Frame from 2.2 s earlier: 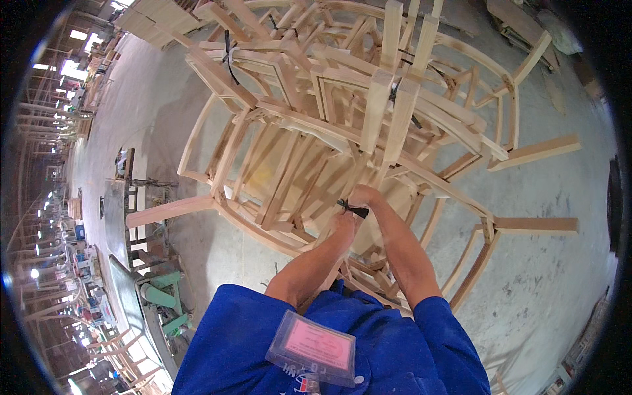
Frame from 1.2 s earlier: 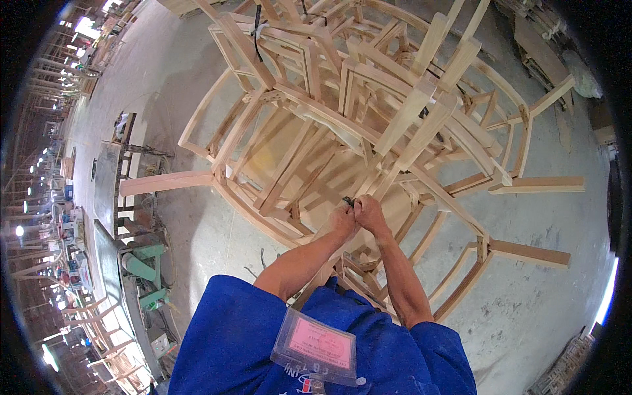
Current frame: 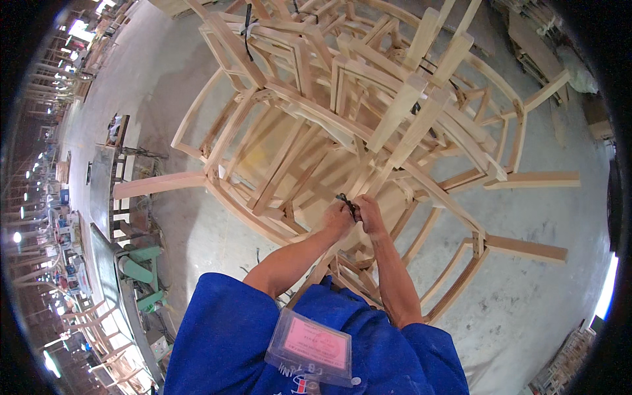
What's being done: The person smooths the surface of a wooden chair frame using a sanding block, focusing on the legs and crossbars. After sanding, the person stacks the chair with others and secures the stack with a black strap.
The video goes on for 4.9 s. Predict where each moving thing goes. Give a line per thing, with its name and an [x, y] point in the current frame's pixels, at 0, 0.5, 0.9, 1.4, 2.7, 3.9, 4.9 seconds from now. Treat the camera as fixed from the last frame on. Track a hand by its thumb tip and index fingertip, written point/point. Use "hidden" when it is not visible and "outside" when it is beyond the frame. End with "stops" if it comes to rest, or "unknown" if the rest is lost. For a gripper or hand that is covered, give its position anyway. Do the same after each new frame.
left hand: [349, 202]/[352, 207] [350, 205]/[350, 209] [353, 206]/[353, 208] [355, 203]/[350, 208] [346, 189]/[342, 183] [375, 169]/[367, 156] [210, 339]/[211, 337]
right hand: [355, 198]/[355, 204] [358, 202]/[361, 199] [361, 205]/[360, 206] [365, 210]/[365, 209] [453, 285]/[463, 292] [450, 265]/[454, 266] [227, 278]/[227, 271]

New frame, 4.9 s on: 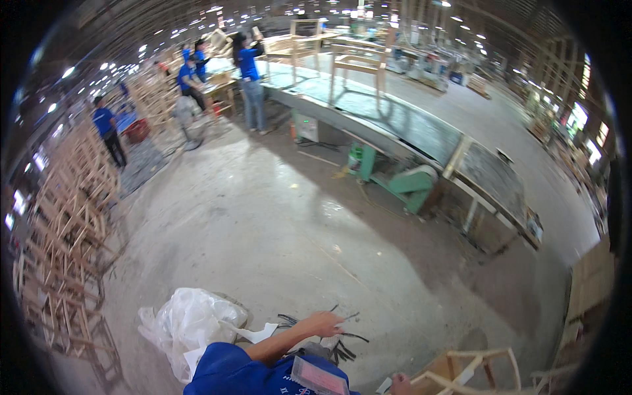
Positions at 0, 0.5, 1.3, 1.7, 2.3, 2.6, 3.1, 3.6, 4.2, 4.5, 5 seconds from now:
wooden armchair frame: [359, 62] [359, 62] [359, 62] [359, 62] [360, 60] [360, 61] [375, 71] [392, 81] [393, 79] [391, 78] [396, 78]
left hand: [340, 332]/[337, 324] [353, 242]/[350, 239] [322, 184]/[323, 190] [302, 117]/[302, 121] [303, 156]/[306, 159] [304, 151]/[306, 154] [312, 122]/[310, 126] [355, 71]/[344, 69] [361, 64]/[361, 64] [358, 62]/[358, 62] [363, 59]/[362, 60]
right hand: [389, 372]/[393, 370] [389, 279]/[390, 281] [374, 132]/[373, 134] [361, 67]/[358, 74] [355, 47]/[351, 52] [355, 51]/[349, 52] [402, 58]/[400, 61] [425, 66]/[427, 71] [440, 70]/[435, 74] [438, 65]/[432, 67] [450, 73]/[443, 74]

